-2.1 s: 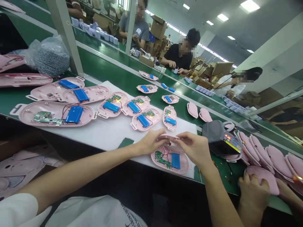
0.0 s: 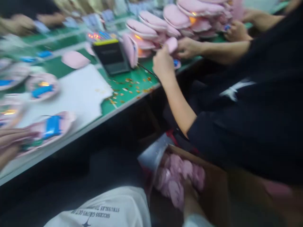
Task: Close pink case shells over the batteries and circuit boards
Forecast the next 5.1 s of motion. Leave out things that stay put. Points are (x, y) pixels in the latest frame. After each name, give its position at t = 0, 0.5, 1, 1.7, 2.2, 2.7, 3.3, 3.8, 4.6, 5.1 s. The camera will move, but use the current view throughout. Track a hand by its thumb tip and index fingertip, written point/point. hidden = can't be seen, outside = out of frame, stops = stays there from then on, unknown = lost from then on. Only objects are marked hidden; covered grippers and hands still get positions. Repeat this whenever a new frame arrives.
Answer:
pink base shell with battery and circuit board: hidden (59, 134) (43, 140) (34, 145) (34, 145) (34, 145) (34, 145) (34, 145) (5, 133) hidden
pink lid shell: hidden hidden (127, 137) (80, 117) (80, 121) (78, 126) (73, 121) (78, 119) (74, 123) (5, 76)

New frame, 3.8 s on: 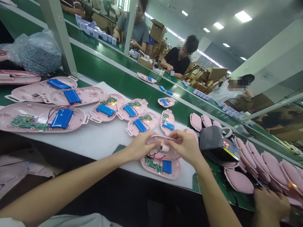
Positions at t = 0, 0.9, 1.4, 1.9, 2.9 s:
pink base shell with battery and circuit board: (160, 166) (158, 143) hidden hidden hidden
pink lid shell: (164, 147) (154, 141) (157, 88) stops
pink oval case with lid: (191, 136) (191, 136) (191, 136) (190, 146) (180, 166)
left hand: (157, 143)/(158, 144) (166, 134)/(167, 127) (202, 100)/(191, 107) (197, 145)/(189, 135) (159, 157)/(162, 157)
right hand: (166, 139)/(168, 139) (192, 167)/(199, 156) (283, 177)/(268, 171) (231, 153)/(224, 155) (197, 157)/(197, 145)

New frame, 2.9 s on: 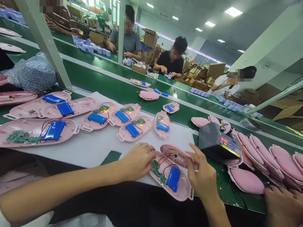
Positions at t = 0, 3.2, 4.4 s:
pink oval case with lid: (173, 170) (168, 105) (168, 105)
pink base shell with battery and circuit board: (171, 108) (183, 182) (145, 156)
left hand: (152, 162)/(155, 161) (187, 174)/(173, 162) (132, 147)/(135, 154)
right hand: (189, 159)/(188, 146) (274, 181)/(268, 184) (176, 157)/(182, 136)

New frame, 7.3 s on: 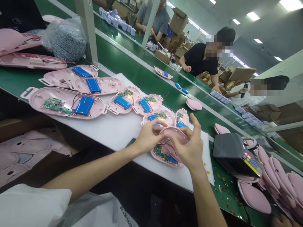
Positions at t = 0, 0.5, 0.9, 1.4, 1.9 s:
left hand: (172, 137)/(166, 127) (166, 138)/(170, 134) (164, 139)/(173, 132) (162, 137)/(169, 134) (162, 136)/(169, 135)
right hand: (174, 134)/(192, 114) (178, 134)/(179, 137) (171, 136)/(172, 140) (170, 133)/(172, 136) (167, 132)/(170, 135)

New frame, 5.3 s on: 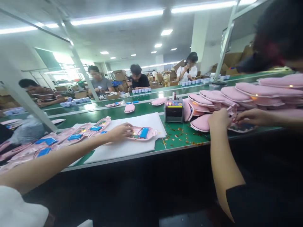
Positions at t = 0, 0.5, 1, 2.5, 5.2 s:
pink base shell with battery and circuit board: (141, 133) (137, 134) (132, 135) (115, 146) (115, 146)
pink lid shell: hidden (168, 160) (140, 127) (108, 128) (114, 130)
left hand: (136, 131)/(135, 127) (120, 144)/(126, 131) (132, 131)/(133, 130) (104, 127)/(106, 126) (106, 127)/(111, 130)
right hand: (214, 114)/(214, 116) (189, 112)/(189, 109) (139, 122)/(143, 124) (111, 119)/(112, 120) unknown

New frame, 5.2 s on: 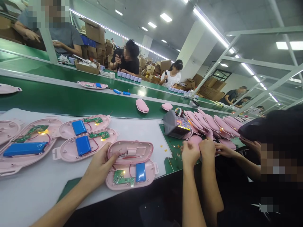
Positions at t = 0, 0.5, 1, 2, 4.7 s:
pink base shell with battery and circuit board: (88, 144) (88, 144) (88, 144) (88, 144) (123, 146)
left hand: (121, 148)/(120, 148) (124, 148)/(120, 146) (123, 148)/(121, 148) (117, 153)/(119, 151) (141, 169)/(128, 162)

